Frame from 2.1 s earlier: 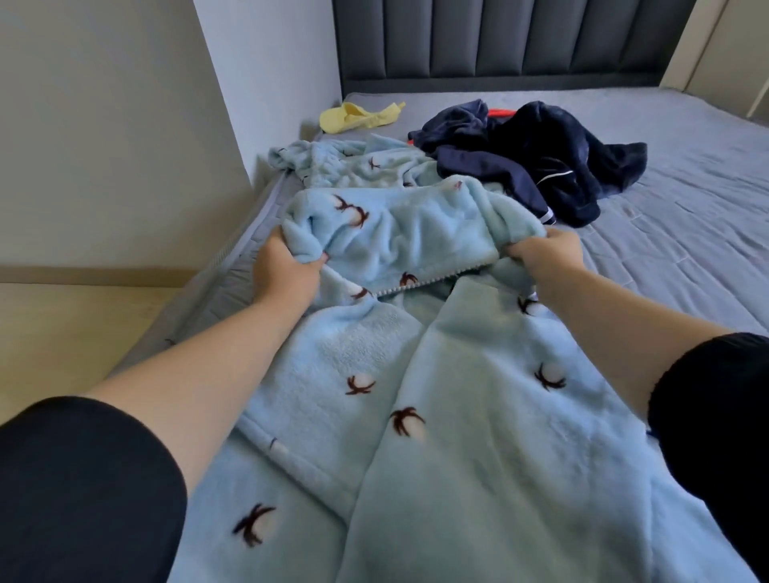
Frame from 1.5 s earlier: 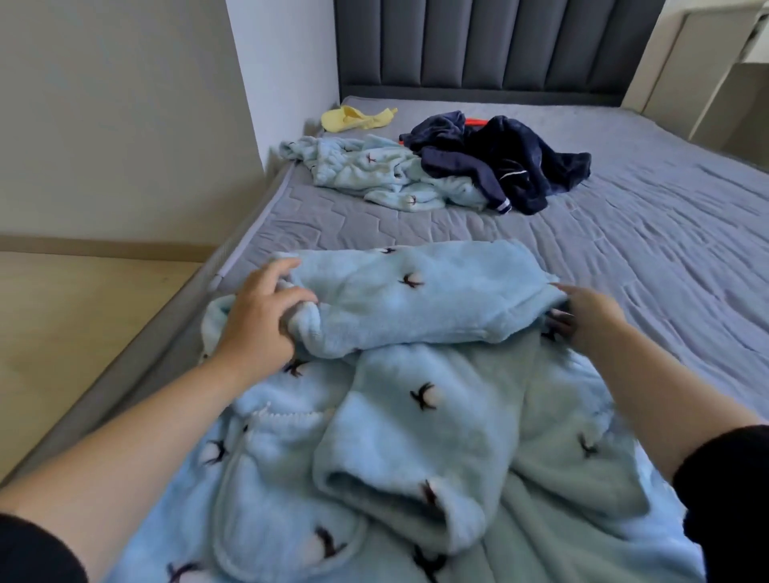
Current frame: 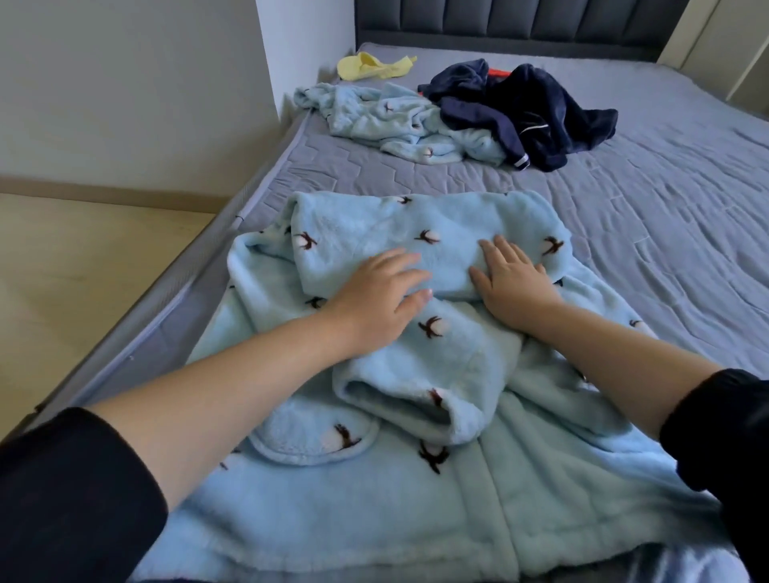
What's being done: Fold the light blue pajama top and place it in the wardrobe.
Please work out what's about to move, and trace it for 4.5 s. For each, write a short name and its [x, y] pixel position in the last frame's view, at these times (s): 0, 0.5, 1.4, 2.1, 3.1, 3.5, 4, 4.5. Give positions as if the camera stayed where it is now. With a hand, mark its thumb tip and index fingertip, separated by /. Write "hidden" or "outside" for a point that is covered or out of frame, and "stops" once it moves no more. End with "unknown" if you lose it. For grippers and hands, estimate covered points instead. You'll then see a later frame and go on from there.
light blue pajama top: [427, 367] [425, 360] [421, 339] [430, 254] [433, 322] [434, 324] [434, 319] [436, 317]
left hand: [426, 286]/[427, 263] [414, 232]/[426, 232] [365, 247]/[364, 226] [337, 139]/[354, 123] [398, 231]/[393, 256] [385, 263]/[373, 235] [296, 270]/[288, 252] [391, 254]/[384, 229]
right hand: [470, 267]/[483, 238] [473, 214]/[476, 212] [461, 247]/[457, 229] [531, 147]/[535, 127] [434, 256]/[430, 236] [453, 253]/[454, 249] [562, 259]/[571, 242] [431, 229]/[433, 240]

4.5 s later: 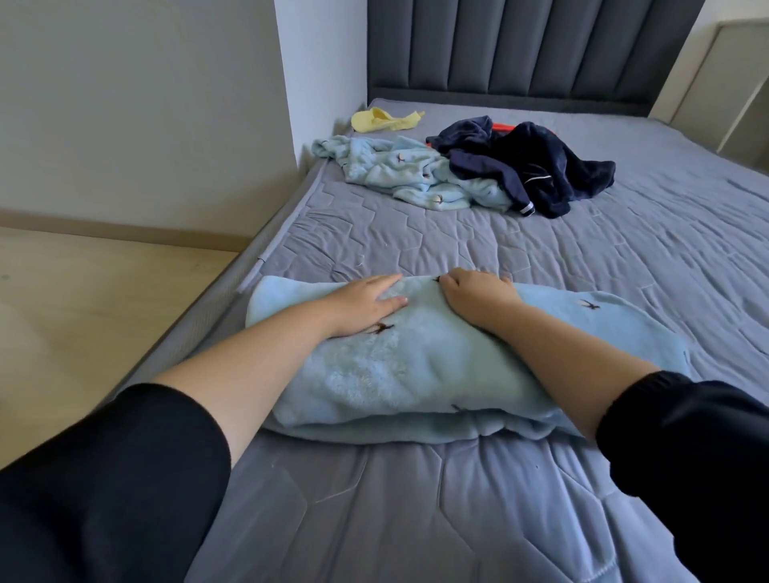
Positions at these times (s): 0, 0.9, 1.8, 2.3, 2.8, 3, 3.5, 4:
light blue pajama top: [451, 361] [449, 305] [445, 309] [438, 343] [439, 344] [435, 341] [439, 346] [448, 352]
left hand: [407, 298]/[399, 273] [371, 254]/[375, 227] [355, 352]/[370, 341] [399, 301]/[395, 277] [369, 296]/[362, 275] [366, 296]/[364, 276] [337, 300]/[339, 276] [295, 304]/[266, 322]
right hand: [445, 274]/[446, 284] [506, 271]/[507, 244] [496, 359]/[484, 342] [435, 295]/[434, 281] [539, 300]/[542, 281] [584, 280]/[577, 275] [440, 290]/[445, 278] [430, 280]/[437, 269]

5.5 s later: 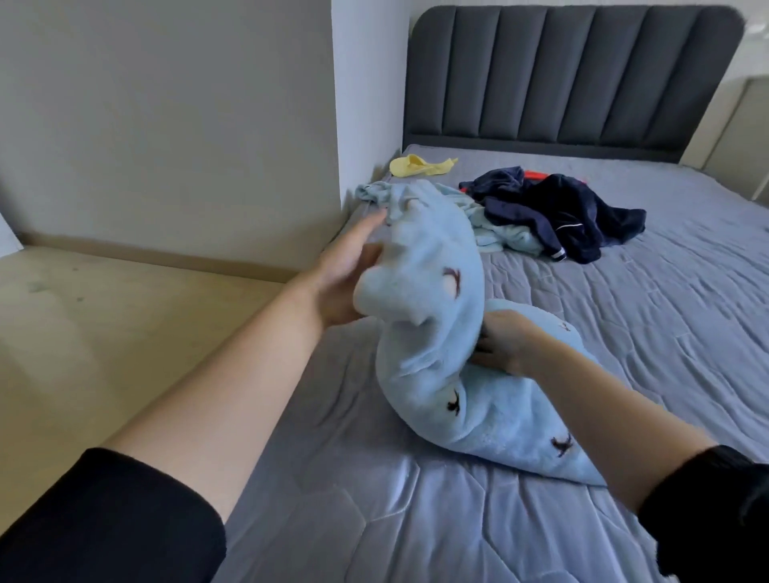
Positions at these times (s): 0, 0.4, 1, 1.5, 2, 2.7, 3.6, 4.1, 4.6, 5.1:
light blue pajama top: [457, 349] [525, 366] [520, 362] [541, 381] [545, 381] [532, 379] [538, 386] [541, 385] [544, 388] [513, 340]
left hand: [398, 218]/[428, 239] [569, 356]/[561, 342] [596, 403]/[589, 383] [552, 403]/[558, 348] [534, 408]/[548, 348] [530, 415]/[551, 360] [551, 353]/[547, 321] [540, 414]/[549, 359] [539, 417]/[553, 362] [425, 313]/[440, 317]
right hand: [455, 319]/[456, 326] [642, 278]/[602, 322] [542, 304]/[556, 316] [596, 315]/[609, 332] [630, 345]/[632, 353] [601, 330]/[615, 338] [578, 358]/[591, 376] [583, 333]/[572, 371] [574, 362]/[568, 385] [555, 303]/[546, 315]

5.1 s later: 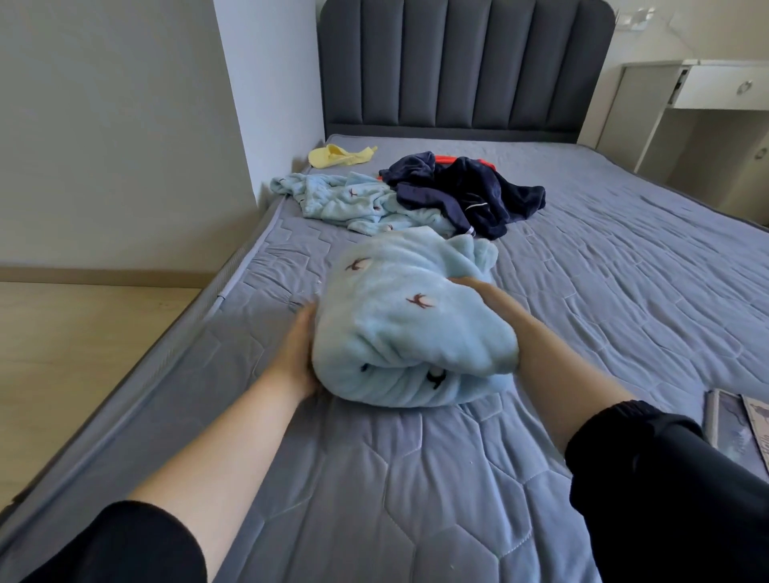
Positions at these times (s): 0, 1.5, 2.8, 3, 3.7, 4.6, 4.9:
light blue pajama top: [412, 319] outside hidden hidden hidden hidden hidden

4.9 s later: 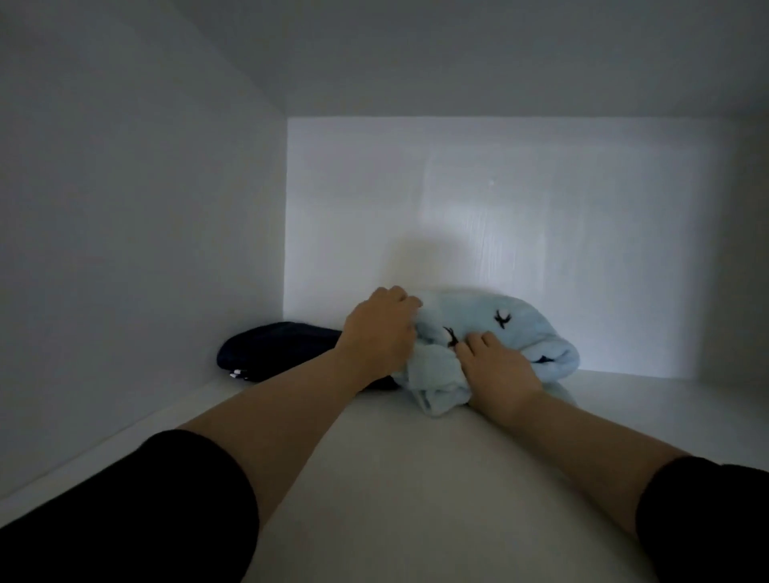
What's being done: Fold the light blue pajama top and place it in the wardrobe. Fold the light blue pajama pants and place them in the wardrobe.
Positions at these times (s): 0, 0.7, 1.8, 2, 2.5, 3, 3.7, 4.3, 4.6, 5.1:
light blue pajama top: [481, 346] [467, 366] [527, 387] [527, 387] [527, 387] [527, 387] hidden hidden hidden hidden
left hand: [406, 314]/[417, 297] [441, 318]/[440, 328] [473, 344]/[467, 314] [498, 367]/[489, 313] unknown
right hand: [462, 374]/[456, 345] [476, 308]/[478, 301] [535, 339]/[530, 301] [584, 358]/[575, 310] unknown

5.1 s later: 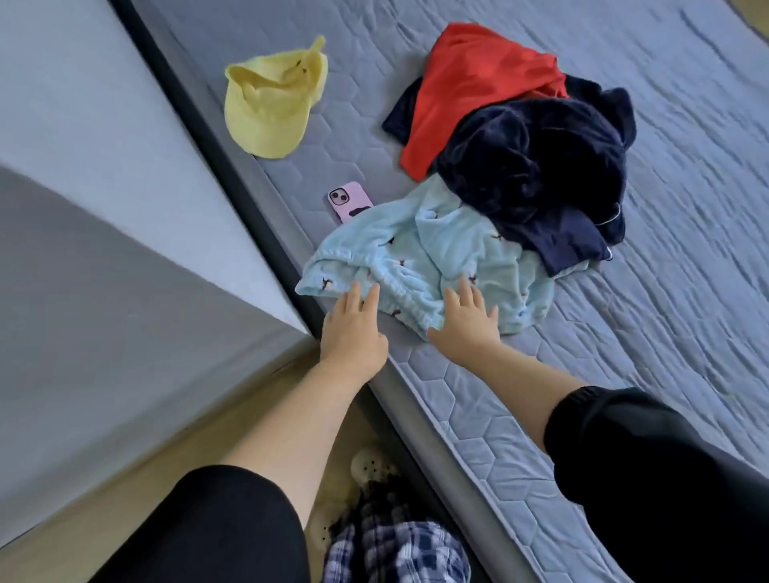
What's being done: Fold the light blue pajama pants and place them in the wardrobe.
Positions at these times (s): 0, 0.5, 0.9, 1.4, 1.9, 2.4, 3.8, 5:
light blue pajama pants: [433, 258] [433, 258] [428, 259] [465, 318] [511, 378] [510, 373] [477, 395] outside
left hand: [375, 327]/[371, 277] [396, 317]/[404, 277] [403, 307]/[404, 291] [447, 378]/[442, 373] [461, 413]/[458, 415] [489, 422]/[488, 423] [417, 419]/[423, 407] unknown
right hand: [431, 327]/[446, 286] [409, 332]/[434, 283] [417, 325]/[432, 283] [468, 355]/[474, 354] [527, 423]/[497, 411] [502, 418]/[464, 371] [462, 365]/[468, 319] unknown

